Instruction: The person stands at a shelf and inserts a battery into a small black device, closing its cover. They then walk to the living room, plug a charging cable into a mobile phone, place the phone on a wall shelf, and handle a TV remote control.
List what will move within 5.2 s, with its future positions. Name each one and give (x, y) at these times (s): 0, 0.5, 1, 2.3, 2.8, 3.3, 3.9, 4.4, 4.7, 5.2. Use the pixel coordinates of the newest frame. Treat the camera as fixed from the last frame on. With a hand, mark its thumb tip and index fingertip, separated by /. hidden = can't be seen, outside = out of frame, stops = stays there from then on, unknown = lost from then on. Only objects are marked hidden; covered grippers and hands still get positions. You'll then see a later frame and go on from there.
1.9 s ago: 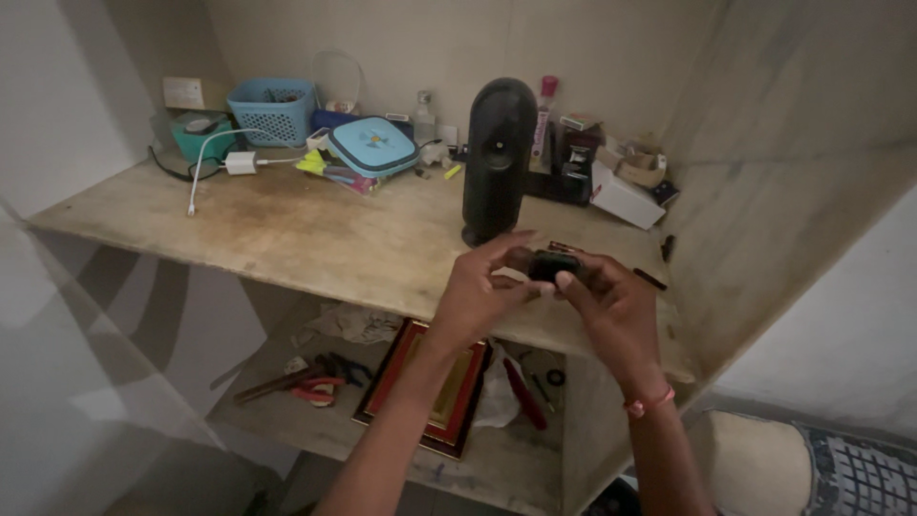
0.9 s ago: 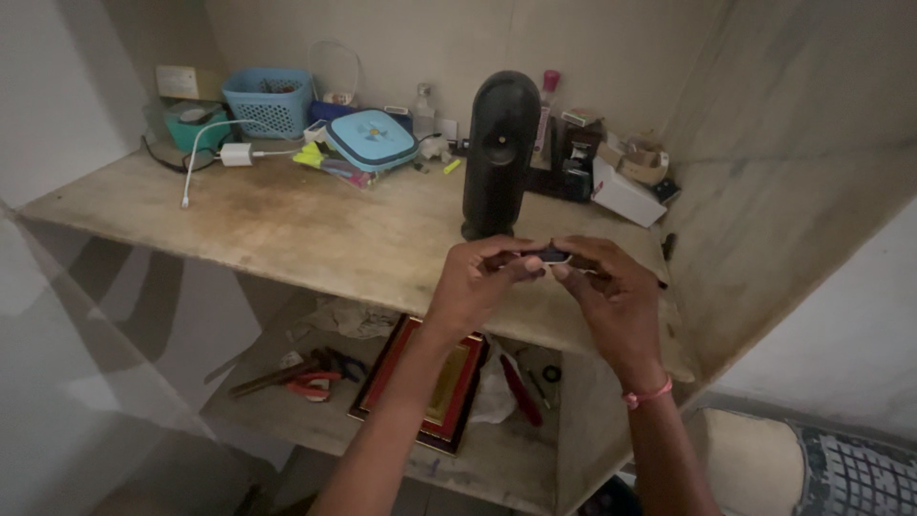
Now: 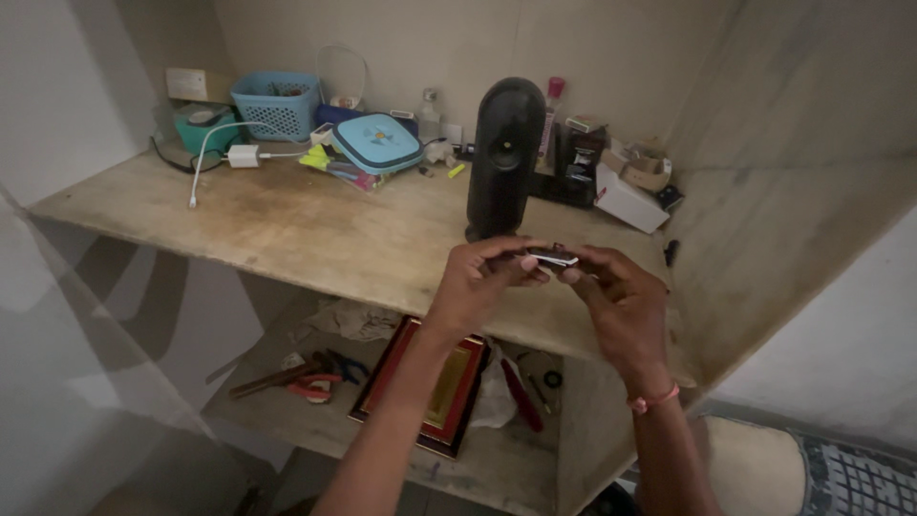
small black device: (552, 257) (551, 257) (557, 254) (561, 266) (556, 275) (574, 279) (604, 279) (604, 279) hidden hidden
left hand: (530, 259)/(543, 243) (531, 259)/(541, 242) (530, 260)/(537, 248) (539, 271)/(542, 240) (539, 271)/(541, 247) (568, 297)/(569, 256) (666, 428)/(659, 356) outside outside outside
right hand: (567, 274)/(570, 250) (566, 266)/(566, 254) (573, 260)/(571, 239) (557, 286)/(562, 249) (562, 292)/(562, 269) (580, 303)/(579, 254) (661, 428)/(675, 367) outside outside outside

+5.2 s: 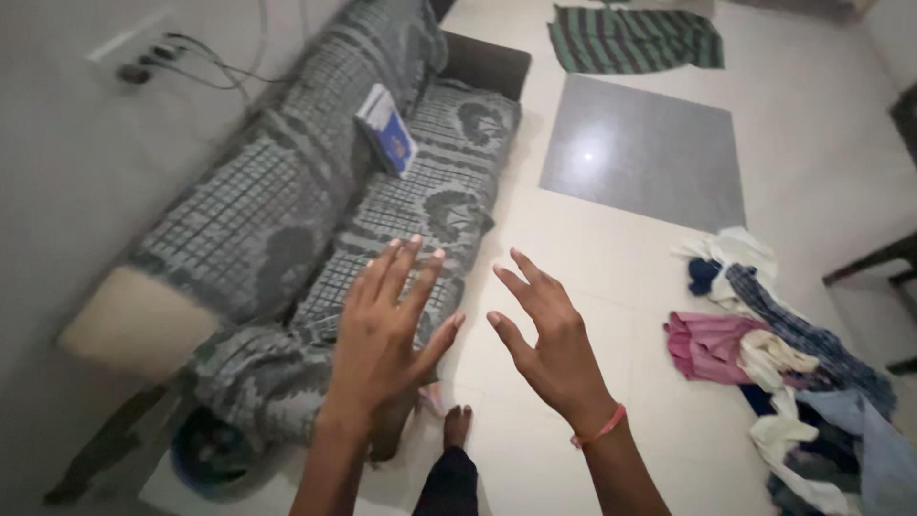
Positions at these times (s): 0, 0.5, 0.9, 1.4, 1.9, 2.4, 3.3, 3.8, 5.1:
left hand: (456, 318)/(436, 254) (518, 232)/(507, 172) (548, 175)/(540, 121) (616, 92)/(606, 46) (630, 44)/(616, 6) (632, 8)/outside outside (586, 3)/outside (483, 221)/(465, 243)
right hand: (491, 318)/(498, 268) (542, 240)/(558, 198) (575, 176)/(593, 135) (634, 95)/(651, 55) (654, 41)/(668, 4) (653, 13)/outside outside (582, 8)/outside (471, 225)/(434, 221)

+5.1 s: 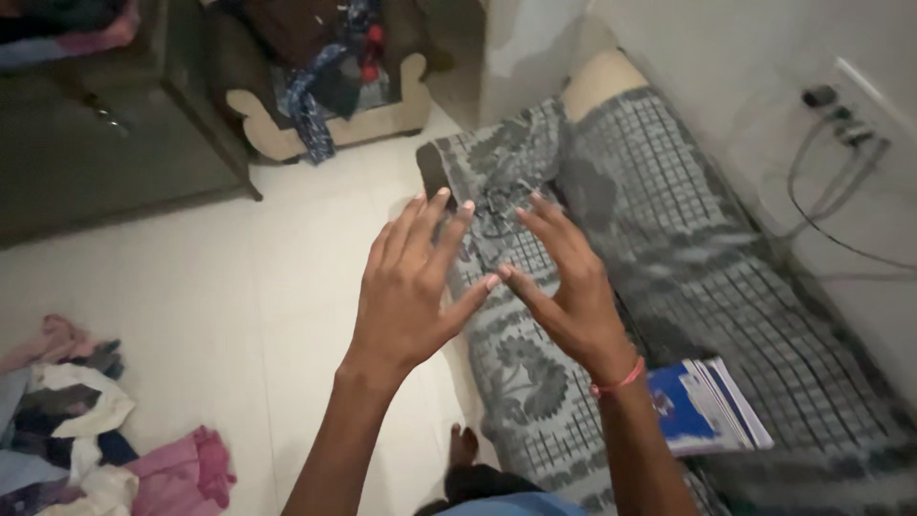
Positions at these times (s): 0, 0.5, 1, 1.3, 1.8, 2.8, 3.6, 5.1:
black keypad mobile phone: hidden hidden hidden outside outside outside outside (799, 277)
left hand: (496, 278)/(466, 203) (490, 161)/(472, 92) (576, 151)/(604, 89) (659, 177)/(710, 120) (846, 227)/(905, 172) outside outside (755, 291)/(798, 287)
right hand: (502, 269)/(519, 211) (503, 171)/(521, 116) (605, 173)/(661, 137) (691, 207)/(774, 183) (861, 222)/outside outside outside (826, 324)/(828, 320)

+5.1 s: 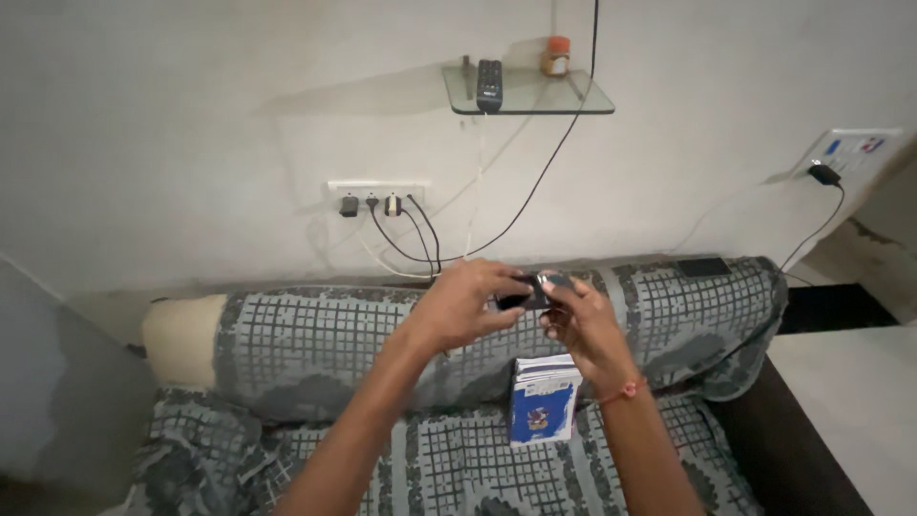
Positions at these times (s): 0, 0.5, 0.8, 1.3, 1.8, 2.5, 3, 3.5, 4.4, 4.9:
black keypad mobile phone: (532, 292) (508, 338) (478, 332) (461, 329) (449, 332) (442, 331) (442, 329) (446, 337) (445, 331) (454, 319)
black charging cable with white taped end: (437, 255) (437, 255) (454, 263) (460, 256) (460, 256) (456, 247) (457, 245) (461, 236) (442, 273) (443, 282)
left hand: (521, 317)/(528, 290) (513, 345)/(505, 332) (480, 334)/(470, 320) (462, 312)/(467, 312) (452, 312)/(463, 306) (447, 311)/(457, 302) (447, 311)/(456, 304) (451, 320)/(457, 310) (430, 311)/(459, 306) (437, 308)/(466, 291)
right hand: (551, 286)/(543, 278) (531, 339)/(531, 330) (495, 336)/(504, 319) (470, 338)/(484, 313) (494, 308)/(487, 313) (459, 264)/(455, 270) (453, 266)/(451, 270) (464, 249)/(460, 255) (471, 329)/(467, 332) (456, 417)/(449, 422)

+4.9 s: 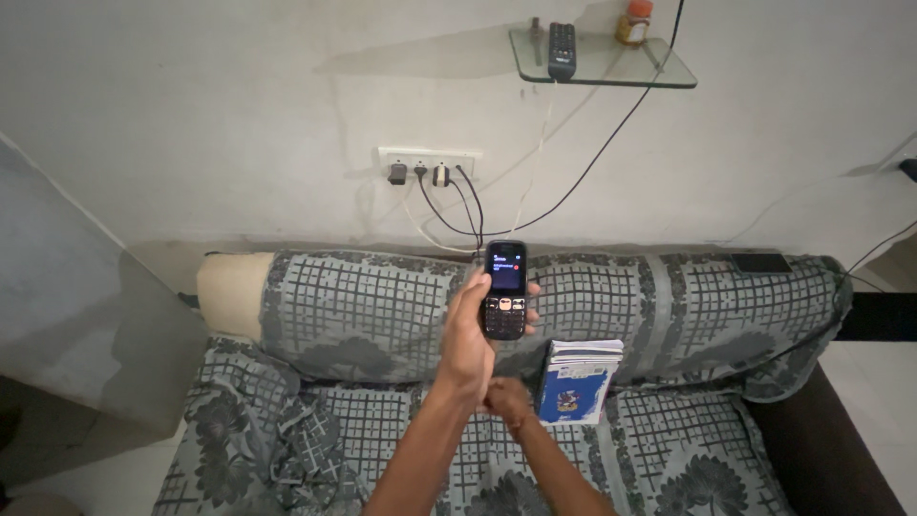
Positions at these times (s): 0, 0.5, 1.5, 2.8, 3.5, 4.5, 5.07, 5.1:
black keypad mobile phone: (504, 290) (515, 280) (523, 293) (539, 311) (647, 134) (625, 36) (631, 41) (631, 41)
black charging cable with white taped end: (480, 251) (477, 255) (467, 279) stops
left hand: (483, 276)/(514, 261) (531, 296)/(530, 253) (539, 306)/(536, 261) (547, 326)/(535, 264) (524, 329)/(529, 305) (461, 358)/(460, 343) (470, 348)/(472, 332) (472, 346)/(474, 330)
right hand: (483, 386)/(475, 390) (463, 430)/(467, 430) (565, 277)/(555, 267) (549, 293)/(551, 246) (627, 137)/(636, 109) (618, 44)/(628, 50) (609, 30)/(619, 35) (605, 23)/(615, 26)

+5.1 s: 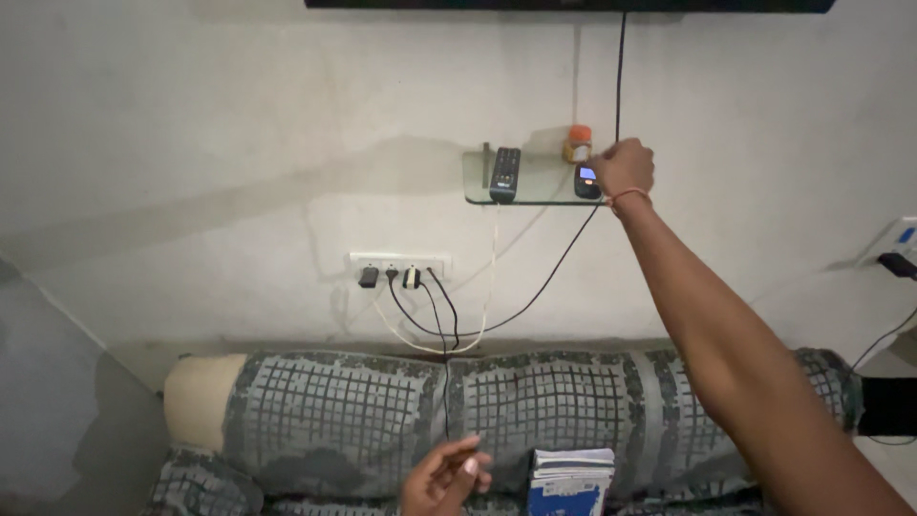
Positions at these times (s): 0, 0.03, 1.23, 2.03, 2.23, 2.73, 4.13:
black TV remote control: (504, 173) (504, 173) (537, 182) (487, 359) (464, 393) (450, 392) (416, 401)
left hand: (471, 463)/(473, 444) (473, 461)/(476, 442) (500, 316)/(493, 270) (494, 327)/(491, 287) (498, 331)/(494, 294) (479, 330)/(496, 321) (433, 327)/(470, 316)
right hand: (592, 160)/(601, 163) (587, 155)/(597, 157) (527, 172)/(542, 188) (530, 278)/(549, 264) (521, 329)/(537, 311) (475, 385)/(507, 354) (445, 417)/(462, 387)

